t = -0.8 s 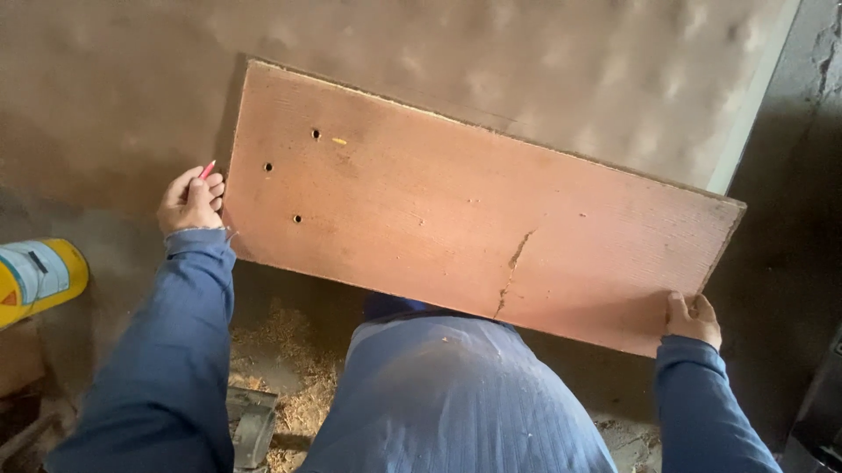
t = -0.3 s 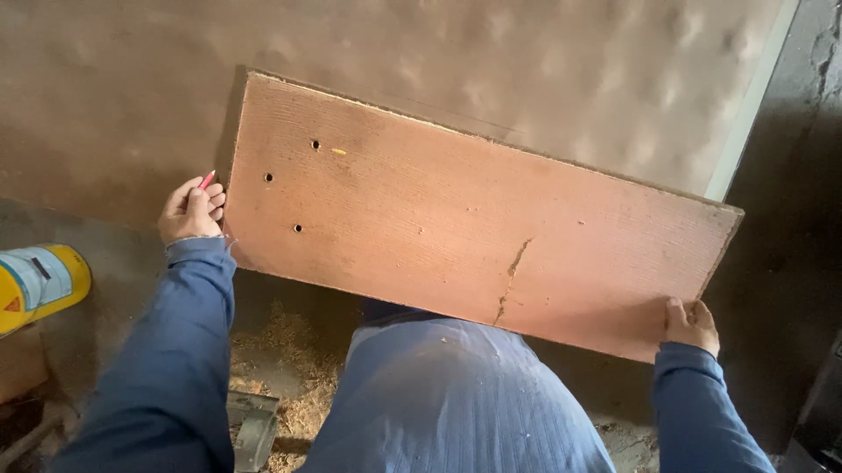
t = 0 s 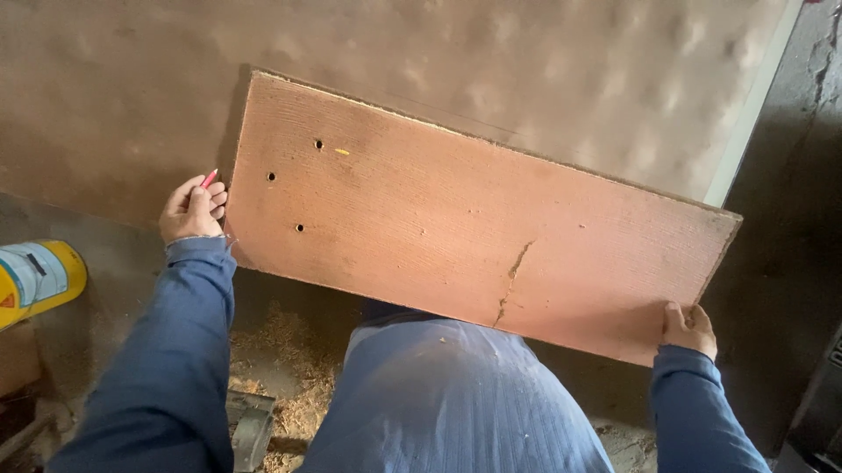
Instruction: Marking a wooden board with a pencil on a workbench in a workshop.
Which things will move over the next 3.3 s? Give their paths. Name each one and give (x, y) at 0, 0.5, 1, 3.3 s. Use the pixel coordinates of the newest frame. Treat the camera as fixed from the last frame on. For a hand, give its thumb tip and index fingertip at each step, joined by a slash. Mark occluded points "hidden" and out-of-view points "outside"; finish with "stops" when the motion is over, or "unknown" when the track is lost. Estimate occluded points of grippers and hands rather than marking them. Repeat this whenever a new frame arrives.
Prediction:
reddish wooden board with three holes: (468, 227) (458, 226) (448, 224) (485, 240)
red pencil: (208, 180) (206, 179) (193, 178) (229, 177)
left hand: (201, 190)/(205, 177) (202, 185)/(205, 177) (188, 190)/(187, 176) (217, 177)/(230, 180)
right hand: (676, 308)/(676, 317) (670, 305)/(672, 314) (670, 303)/(692, 306) (705, 294)/(684, 315)

